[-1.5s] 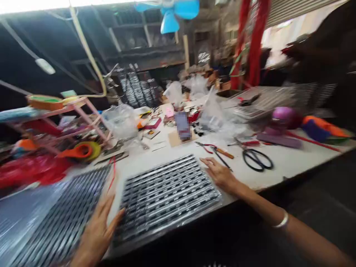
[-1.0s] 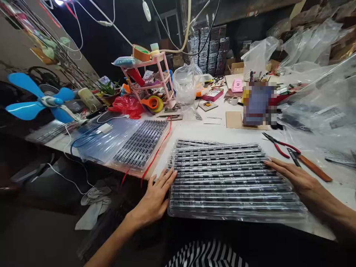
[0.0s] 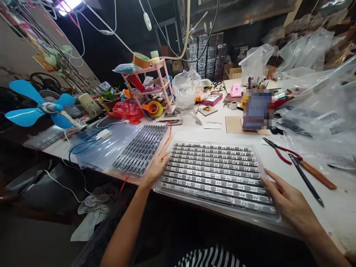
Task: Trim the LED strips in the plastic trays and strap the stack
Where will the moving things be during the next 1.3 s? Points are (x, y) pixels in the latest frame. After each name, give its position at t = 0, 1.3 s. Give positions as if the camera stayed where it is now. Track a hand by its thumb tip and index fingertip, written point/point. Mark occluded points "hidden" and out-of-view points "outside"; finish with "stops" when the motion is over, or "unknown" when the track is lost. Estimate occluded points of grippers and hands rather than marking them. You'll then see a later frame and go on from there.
plastic tray of black LED strips: (216, 175) (209, 169)
right hand: (262, 175)/(262, 166) (222, 195)/(217, 171)

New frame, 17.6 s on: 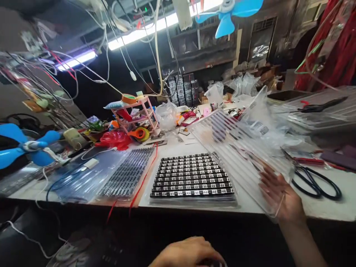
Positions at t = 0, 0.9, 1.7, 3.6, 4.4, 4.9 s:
clear ribbed plastic tray: (242, 158) (214, 173) (191, 172) hidden hidden hidden
clear ribbed plastic tray: hidden hidden hidden (198, 180) (181, 159) (111, 173)
left hand: outside (135, 169)/(139, 171) (159, 176)/(161, 168) (159, 174)/(158, 172) (134, 175)/(124, 167) (106, 197)/(95, 190)
right hand: (277, 175)/(268, 170) (235, 159)/(230, 153) (226, 165)/(221, 159) (230, 177)/(234, 169) (230, 170)/(225, 155) (254, 172)/(258, 167)

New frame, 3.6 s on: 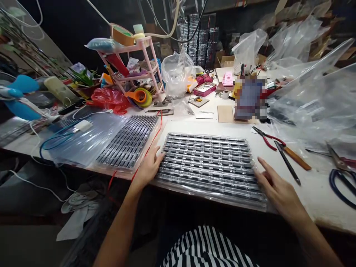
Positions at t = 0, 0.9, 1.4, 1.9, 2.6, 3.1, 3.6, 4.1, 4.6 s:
plastic tray of black LED strips: (208, 165) (209, 163) (209, 163) (208, 162) (199, 161) (199, 161) (206, 161) stops
clear ribbed plastic tray: (208, 163) (194, 140) (105, 142) (110, 142) stops
orange-handled knife: (294, 156) (294, 156) (294, 156) (294, 156) (294, 156) (294, 156) (295, 154) (329, 166) (310, 185)
left hand: (163, 152)/(162, 148) (132, 155)/(118, 142) (100, 170)/(86, 162) (167, 167)/(162, 148) (172, 142)/(170, 130) (170, 143)/(168, 130) (196, 200)/(201, 178) (209, 205)/(214, 185) (178, 184)/(172, 163)
right hand: (255, 170)/(256, 159) (281, 173)/(269, 148) (281, 165)/(284, 159) (289, 166)/(291, 168) (286, 160)/(292, 166) (288, 160)/(289, 162) (294, 156)/(304, 158) (329, 173)/(343, 174) (291, 185)/(285, 181)

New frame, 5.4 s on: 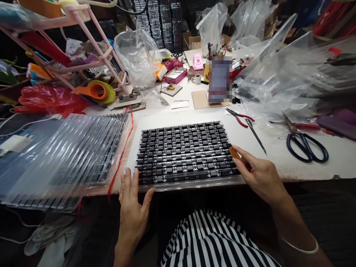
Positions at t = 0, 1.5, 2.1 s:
orange-handled knife: (237, 155) (188, 181) (175, 183)
right hand: (234, 158)/(233, 145) (192, 190)/(182, 173) (180, 193)/(170, 177)

